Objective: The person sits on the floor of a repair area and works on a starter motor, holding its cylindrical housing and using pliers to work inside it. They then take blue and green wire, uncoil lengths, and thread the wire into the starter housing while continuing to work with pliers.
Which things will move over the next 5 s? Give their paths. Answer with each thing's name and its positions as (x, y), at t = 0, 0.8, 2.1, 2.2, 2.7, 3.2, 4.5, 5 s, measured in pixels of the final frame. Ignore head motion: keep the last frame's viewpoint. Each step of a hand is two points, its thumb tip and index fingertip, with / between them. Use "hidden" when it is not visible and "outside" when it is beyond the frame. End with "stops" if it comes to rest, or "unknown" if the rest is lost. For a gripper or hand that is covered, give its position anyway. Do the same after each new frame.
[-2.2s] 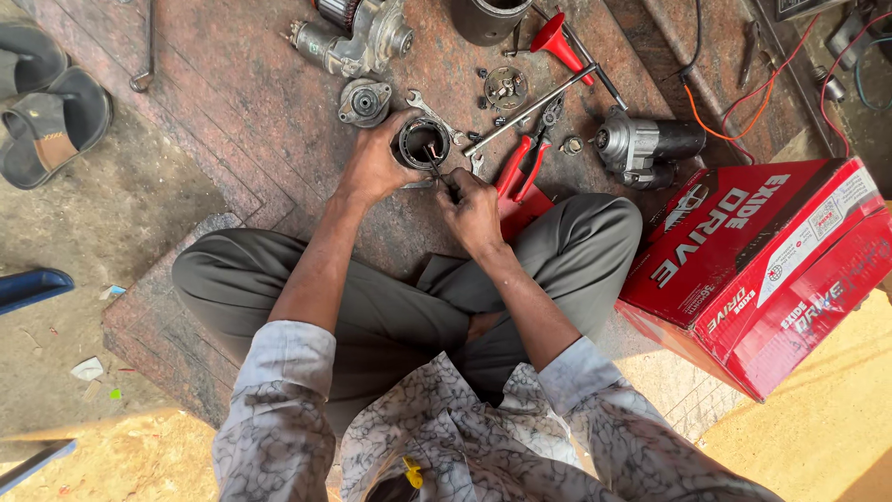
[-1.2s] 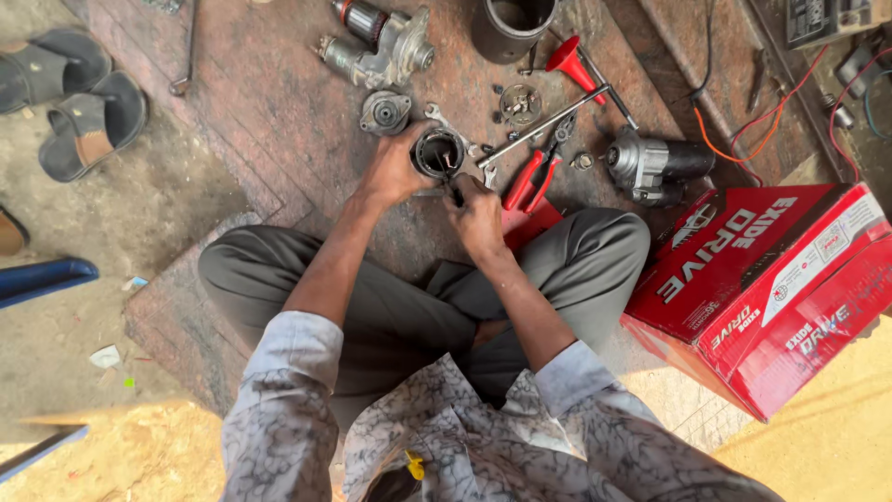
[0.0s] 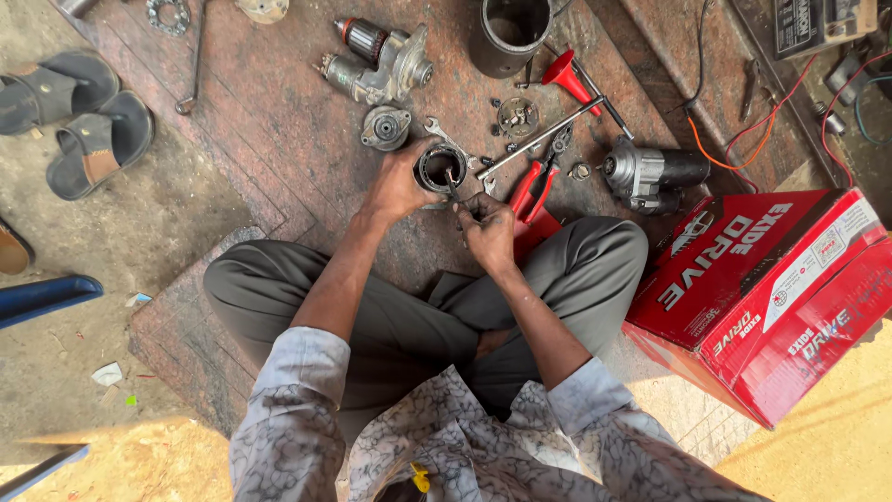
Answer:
thin flat metal file: (454, 195) (457, 198) (459, 200) (456, 199) (456, 201) (452, 202) (474, 211) (455, 204)
right hand: (454, 203)/(457, 213) (461, 208)/(468, 214) (461, 212)/(468, 215) (459, 211)/(468, 213) (453, 215)/(461, 208) (454, 221)/(460, 208) (482, 234)/(487, 233) (456, 220)/(466, 221)

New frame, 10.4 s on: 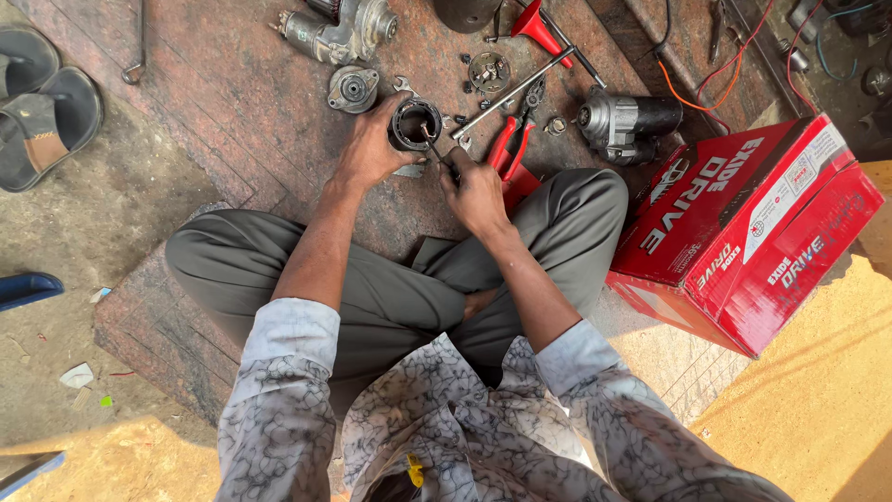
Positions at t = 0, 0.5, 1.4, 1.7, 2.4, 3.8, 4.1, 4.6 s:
black cylindrical starter housing with copper lead: (414, 125) (407, 120) (427, 139) (448, 153) (414, 142) stops
thin flat metal file: (438, 155) (439, 165) (492, 113) (468, 124) (446, 180) stops
red-handled pliers: (516, 131) (516, 131) (516, 131) (516, 131) (516, 131) (516, 131) (518, 119) (520, 149)
left hand: (422, 164)/(406, 93) (412, 152)/(395, 83) (437, 173)/(448, 126) (469, 195)/(462, 134) (425, 162)/(409, 106) (205, 115)/(193, 110) (240, 96)/(215, 108) (250, 88)/(226, 91)
right hand: (443, 170)/(453, 164) (449, 178)/(456, 177) (494, 127)/(494, 135) (475, 144)/(476, 150) (544, 89)/(543, 91) (549, 107)/(553, 106) (487, 139)/(536, 116) (529, 144)/(513, 139)

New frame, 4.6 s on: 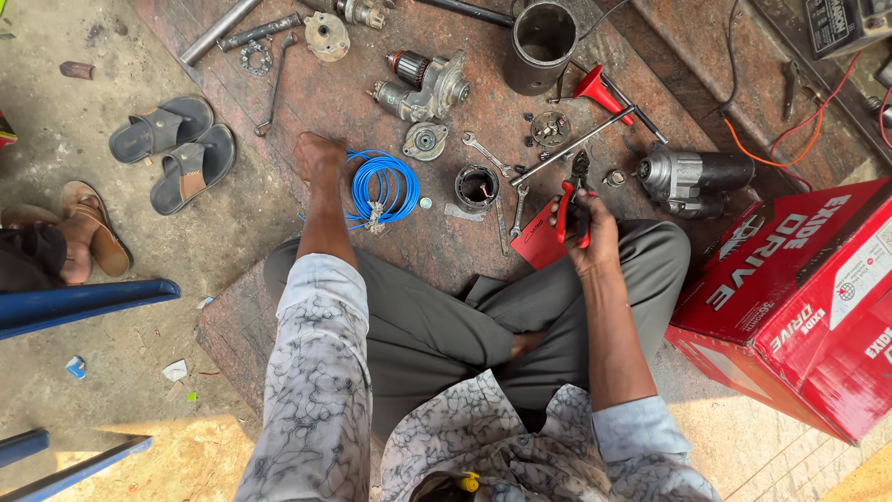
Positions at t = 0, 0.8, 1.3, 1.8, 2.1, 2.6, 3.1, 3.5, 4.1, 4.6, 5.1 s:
red-handled pliers: (576, 198) (550, 208) (439, 241) (413, 213) (438, 227) (516, 198) (530, 188) (526, 187) (584, 187) (589, 183) (550, 185)
coil of blue wire: (381, 190) (379, 160) (383, 171) (380, 166) (382, 158) (388, 162) (386, 156) (383, 150) (439, 242) (446, 242) (457, 238)
left hand: (341, 140)/(322, 143) (336, 112)/(331, 109) (346, 134)/(346, 117) (315, 144)/(314, 133) (286, 136)/(282, 125) (346, 123)/(349, 118) (400, 66)/(385, 63) (364, 89)/(362, 68) (493, 233)/(492, 229) (502, 235)/(496, 224) (456, 208)/(458, 190)
right hand: (583, 192)/(568, 188) (534, 232)/(532, 219) (453, 273)/(436, 265) (414, 220)/(400, 223) (449, 258)/(443, 246) (519, 222)/(506, 215) (526, 211)/(511, 206) (519, 218)/(509, 211) (573, 201)/(563, 191) (572, 198)/(566, 190) (533, 218)/(527, 203)

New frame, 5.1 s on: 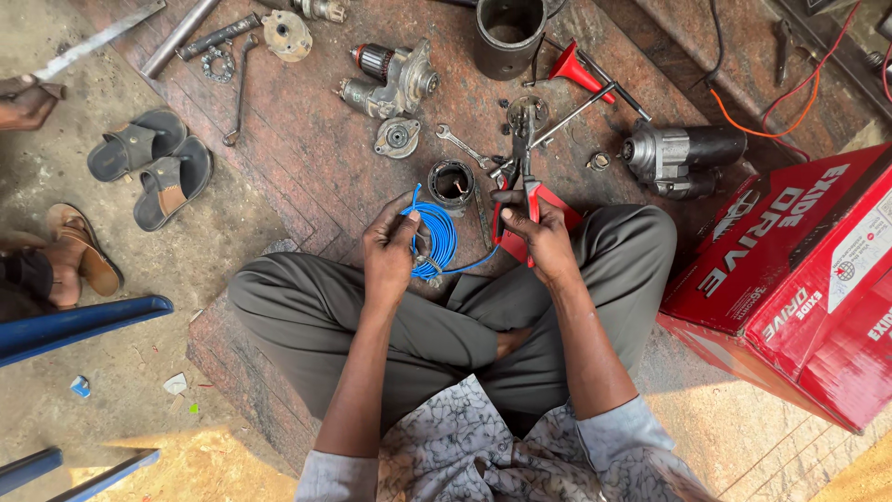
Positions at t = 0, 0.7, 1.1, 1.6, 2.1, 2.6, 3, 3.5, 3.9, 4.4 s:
red-handled pliers: (520, 177) (541, 178) (562, 178) (563, 169) (461, 196) (407, 188) (410, 184) (397, 184) (413, 176) (396, 184)
coil of blue wire: (426, 240) (413, 233) (326, 154) (206, 79) (280, 120) (296, 149) (291, 151) (294, 163) stops
left hand: (418, 211)/(420, 191) (437, 254)/(436, 248) (313, 172)/(318, 175) (226, 76)/(222, 72) (291, 136)/(304, 131) (365, 191)/(365, 165) (364, 184)/(365, 161) (309, 156)/(288, 123) (389, 183)/(355, 191) (392, 185)/(350, 202)
right hand: (504, 213)/(497, 198) (535, 190)/(525, 179) (551, 185)/(542, 172) (551, 181)/(541, 167) (457, 225)/(447, 211) (416, 235)/(403, 220) (418, 231)/(435, 207) (386, 211)/(411, 199) (420, 208)/(430, 195) (410, 230)/(412, 221)

